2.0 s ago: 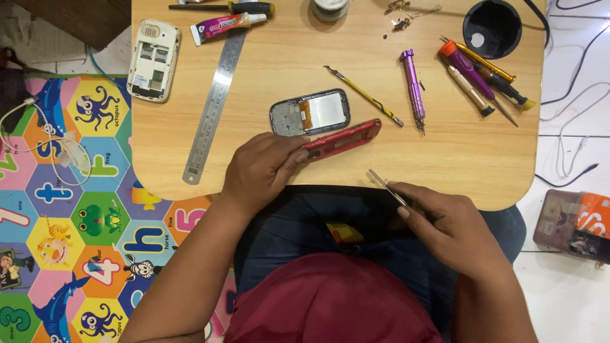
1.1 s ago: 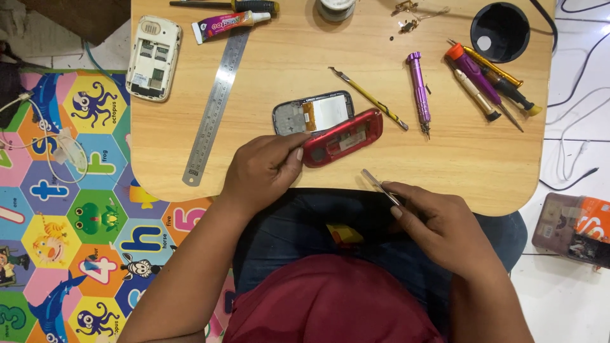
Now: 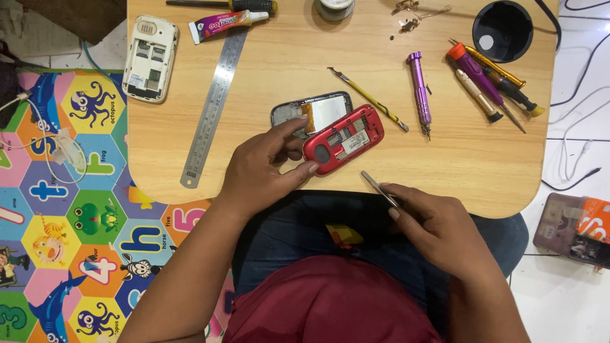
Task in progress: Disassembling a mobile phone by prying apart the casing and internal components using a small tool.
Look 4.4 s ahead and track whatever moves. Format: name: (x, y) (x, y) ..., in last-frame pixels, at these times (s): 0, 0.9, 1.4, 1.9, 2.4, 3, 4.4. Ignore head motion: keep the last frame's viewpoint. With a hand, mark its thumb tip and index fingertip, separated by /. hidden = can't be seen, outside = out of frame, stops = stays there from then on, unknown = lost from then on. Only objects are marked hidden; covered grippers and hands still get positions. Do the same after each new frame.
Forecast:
red and pink phone housing frame: (343, 140) (351, 158) (351, 158) (357, 170) (357, 159) (367, 164) (388, 175)
blue phone circuit board with gold keypad: (347, 140) (351, 158) (351, 158) (357, 170) (357, 159) (367, 164) (386, 180)
silver metal tweezers: (388, 195) (425, 190) (425, 184) (425, 193) (410, 195) (384, 214) (411, 210)
left hand: (313, 165)/(304, 123) (289, 171)/(295, 158) (306, 183)/(291, 147) (332, 194)/(319, 157) (345, 195)/(317, 158) (338, 197)/(328, 179) (355, 191)/(389, 160)
right hand: (398, 213)/(384, 187) (435, 216)/(428, 188) (439, 210)/(433, 186) (438, 218)/(432, 199) (430, 225)/(417, 199) (407, 246)/(386, 209) (437, 233)/(435, 229)

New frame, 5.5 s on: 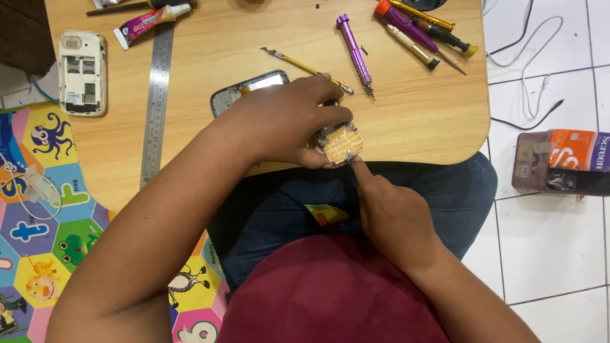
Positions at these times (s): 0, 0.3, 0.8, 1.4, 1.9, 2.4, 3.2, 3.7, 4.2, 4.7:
red and pink phone housing frame: (335, 135) (335, 143) (322, 120) stops
blue phone circuit board with gold keypad: (339, 137) (335, 124) (326, 97) (320, 79) (320, 67) (305, 45) (277, 149) (274, 149) (272, 130) (272, 130)
silver metal tweezers: (351, 159) (371, 156) (386, 126) (395, 131) stops
tiny red plastic side button strip: hidden (253, 156) (253, 156) (253, 156) hidden hidden (371, 155) (350, 175) (329, 196) hidden
left hand: (325, 164)/(345, 115) (323, 156)/(342, 106) (311, 127)/(333, 86) (308, 107)/(332, 71) (304, 99)/(328, 63) (291, 77)/(319, 31) (262, 171)/(277, 129) (252, 173)/(288, 139) (320, 205)/(326, 187) (306, 195)/(312, 192)
right hand: (366, 189)/(359, 154) (384, 178)/(375, 145) (400, 149)/(401, 129) (263, 178)/(248, 152) (266, 175)/(260, 169) (363, 164)/(369, 143) (370, 164)/(373, 143) (366, 169)/(371, 150) (337, 202)/(334, 199) (316, 200)/(314, 190)

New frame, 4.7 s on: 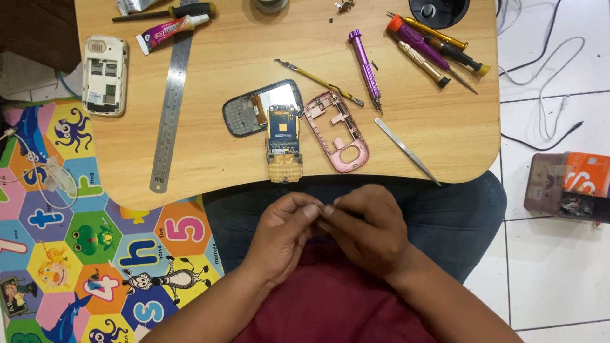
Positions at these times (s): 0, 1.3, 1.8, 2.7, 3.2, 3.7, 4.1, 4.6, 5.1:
red and pink phone housing frame: (336, 131) (362, 182) (359, 187) (355, 186) (354, 193) (349, 199) (350, 204) stops
left hand: (315, 208)/(321, 206) (330, 202)/(338, 198) (330, 204)/(336, 198) (328, 199)/(329, 196) (331, 208)/(333, 209) (334, 212)/(343, 205) (338, 217)/(349, 211) (341, 222)/(351, 216) (345, 225)/(354, 217)
right hand: (323, 216)/(321, 205) (352, 216)/(390, 197) (351, 213)/(382, 206) (350, 211)/(377, 215) (347, 233)/(382, 209) (358, 235)/(371, 213) (358, 229)/(355, 229) (355, 235)/(357, 233) (359, 237)/(363, 233)

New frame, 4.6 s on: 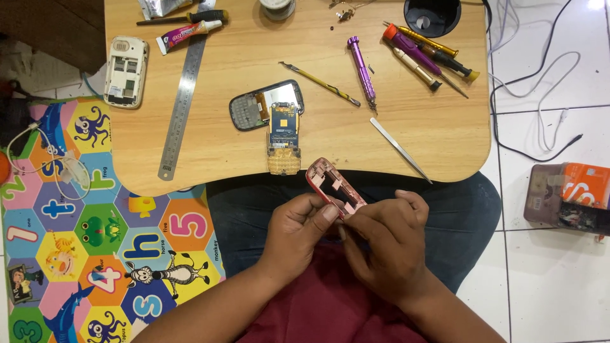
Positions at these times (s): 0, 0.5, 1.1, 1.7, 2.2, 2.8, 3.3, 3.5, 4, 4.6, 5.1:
red and pink phone housing frame: (338, 193) (338, 194) (339, 199) (336, 202) (345, 228) (345, 236) (343, 240) (344, 240) (345, 241) (345, 234) (345, 220)
left hand: (331, 213)/(341, 208) (335, 216)/(345, 210) (325, 211)/(344, 211) (327, 208)/(343, 214) (337, 214)/(343, 235) (340, 227)/(347, 241) (339, 226)/(346, 240) (333, 233)/(351, 241) (339, 244)/(353, 246) (338, 242)/(348, 241) (342, 246)/(354, 236)
right hand: (343, 225)/(344, 221) (347, 227)/(349, 222) (351, 227)/(353, 222) (354, 227)/(354, 220) (366, 234)/(358, 229) (358, 232)/(346, 234) (355, 235)/(345, 233) (350, 240)/(344, 234) (351, 239)/(344, 237) (346, 259)/(348, 249) (351, 252)/(351, 249)

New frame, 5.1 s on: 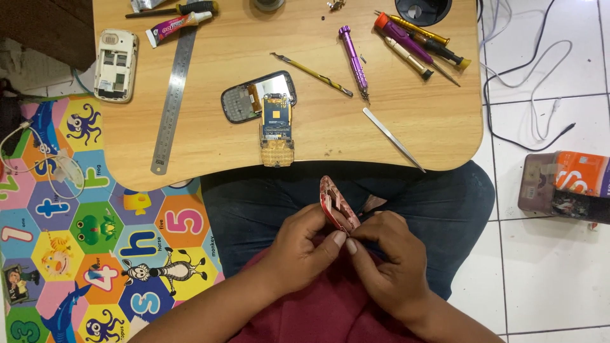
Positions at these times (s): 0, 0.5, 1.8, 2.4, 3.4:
left hand: (340, 237)/(351, 227) (339, 238)/(350, 230) (340, 251)/(351, 238) (339, 247)/(350, 239) (334, 237)/(353, 232)

